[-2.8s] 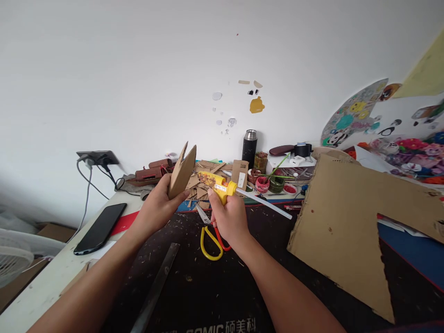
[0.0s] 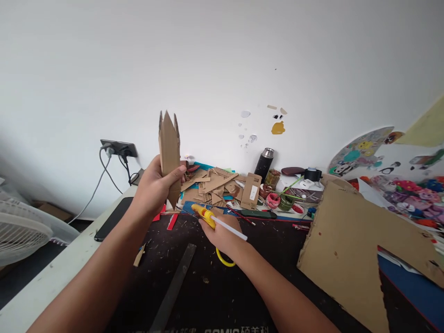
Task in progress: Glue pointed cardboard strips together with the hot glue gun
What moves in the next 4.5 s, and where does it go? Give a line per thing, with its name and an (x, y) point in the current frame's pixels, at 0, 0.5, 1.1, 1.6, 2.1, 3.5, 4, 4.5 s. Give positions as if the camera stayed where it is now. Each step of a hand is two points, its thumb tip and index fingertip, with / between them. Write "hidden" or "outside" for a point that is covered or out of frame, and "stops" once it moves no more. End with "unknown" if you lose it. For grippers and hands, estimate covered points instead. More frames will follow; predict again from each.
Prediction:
yellow hot glue gun: (206, 216) (200, 216) (220, 230) (220, 230) (220, 230) (220, 230) (220, 230) hidden
joined pointed cardboard strips: (171, 160) (172, 184) (195, 195) (212, 213) (212, 214) (214, 219) stops
left hand: (188, 166)/(180, 161) (189, 185)/(181, 185) (208, 195)/(202, 195) (224, 209)/(218, 213) (227, 213)/(218, 218) (232, 217)/(222, 212) (231, 216)/(222, 215) (228, 214)/(220, 214)
right hand: (201, 220)/(206, 219) (196, 220)/(203, 216) (214, 202)/(212, 209) (230, 190)/(220, 199) (227, 193)/(219, 205) (224, 195)/(218, 210) (225, 195)/(214, 207) (223, 196)/(211, 206)

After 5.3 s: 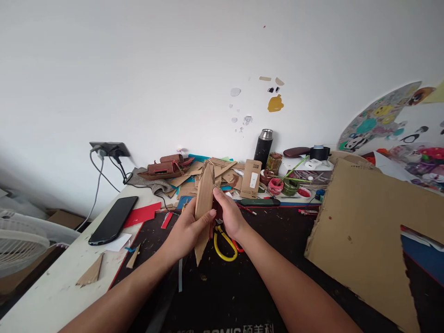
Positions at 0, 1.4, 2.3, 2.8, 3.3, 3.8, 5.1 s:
joined pointed cardboard strips: (204, 212) (200, 209) (193, 230) (194, 232) (195, 232) (192, 229) (189, 223)
left hand: (218, 209)/(213, 201) (206, 201)/(208, 198) (198, 196)/(198, 196) (200, 197)/(201, 199) (201, 197)/(202, 198) (198, 196)/(199, 196) (192, 192)/(194, 192)
right hand: (215, 188)/(207, 202) (208, 191)/(207, 202) (204, 194)/(205, 205) (203, 194)/(203, 206) (205, 194)/(201, 202) (205, 194)/(203, 206) (210, 197)/(221, 207)

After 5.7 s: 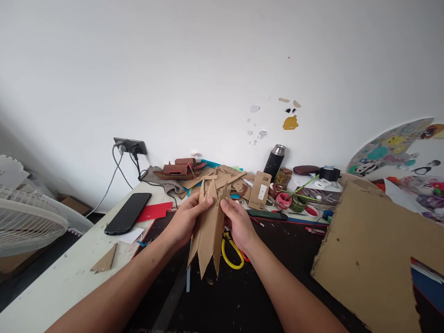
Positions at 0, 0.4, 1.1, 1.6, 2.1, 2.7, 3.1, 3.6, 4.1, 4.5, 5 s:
joined pointed cardboard strips: (207, 228) (215, 223) (215, 230) (216, 231) (215, 231) (213, 231) (215, 233) (211, 236) stops
left hand: (215, 198)/(215, 198) (213, 197)/(207, 203) (218, 201)/(211, 207) (219, 202)/(216, 199) (219, 202)/(216, 199) (200, 187)/(199, 193) (212, 195)/(207, 191) (217, 201)/(214, 193) (215, 198)/(213, 196) (212, 194)/(213, 189) (219, 203)/(205, 175)
right hand: (222, 199)/(218, 207) (227, 195)/(223, 204) (221, 201)/(219, 212) (223, 199)/(215, 208) (224, 199)/(218, 209) (226, 197)/(218, 200) (226, 197)/(218, 200) (219, 202)/(211, 209) (218, 202)/(212, 215) (217, 202)/(211, 212) (221, 200)/(212, 201)

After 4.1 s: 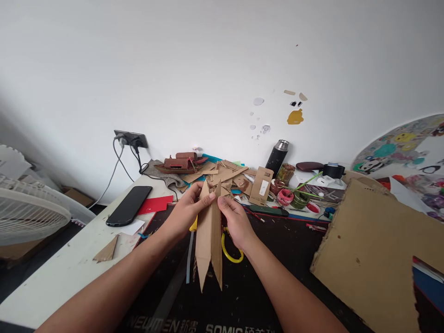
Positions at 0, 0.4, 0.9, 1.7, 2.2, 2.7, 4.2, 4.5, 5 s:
joined pointed cardboard strips: (210, 233) (208, 234) (208, 231) (208, 231) (219, 225) (217, 226) (212, 227) (217, 223) (204, 183)
left hand: (216, 193)/(213, 191) (213, 188)/(214, 183) (219, 198)/(205, 169) (199, 180)/(198, 172) (206, 187)/(199, 174) (221, 201)/(217, 183) (217, 196)/(217, 184) (216, 196)/(219, 192) (200, 197)/(202, 190)
right hand: (219, 197)/(213, 209) (218, 197)/(211, 207) (221, 194)/(212, 195) (220, 194)/(211, 197) (227, 190)/(218, 194) (226, 191)/(218, 194) (218, 197)/(211, 197) (225, 192)/(218, 193) (241, 183)/(231, 194)

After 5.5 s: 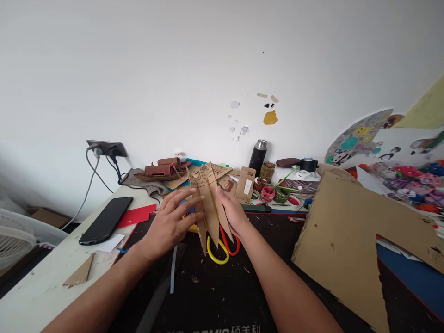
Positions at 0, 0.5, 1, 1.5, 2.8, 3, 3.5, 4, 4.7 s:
joined pointed cardboard strips: (209, 206) (203, 213) (202, 209) (200, 210) (199, 212) (201, 216) (174, 214) (186, 231) (190, 236)
left hand: (194, 216)/(207, 217) (195, 201)/(202, 200) (193, 200)/(198, 196) (192, 202)/(199, 195) (197, 202)/(206, 196) (197, 205)/(206, 200) (187, 195)/(189, 208) (207, 216)/(204, 222) (214, 225)/(205, 225)
right hand: (218, 186)/(206, 192) (209, 195)/(213, 210) (212, 191)/(201, 205) (211, 192)/(195, 202) (204, 197)/(197, 209) (204, 197)/(201, 214) (209, 192)/(202, 203) (209, 191)/(209, 200) (211, 191)/(212, 203)

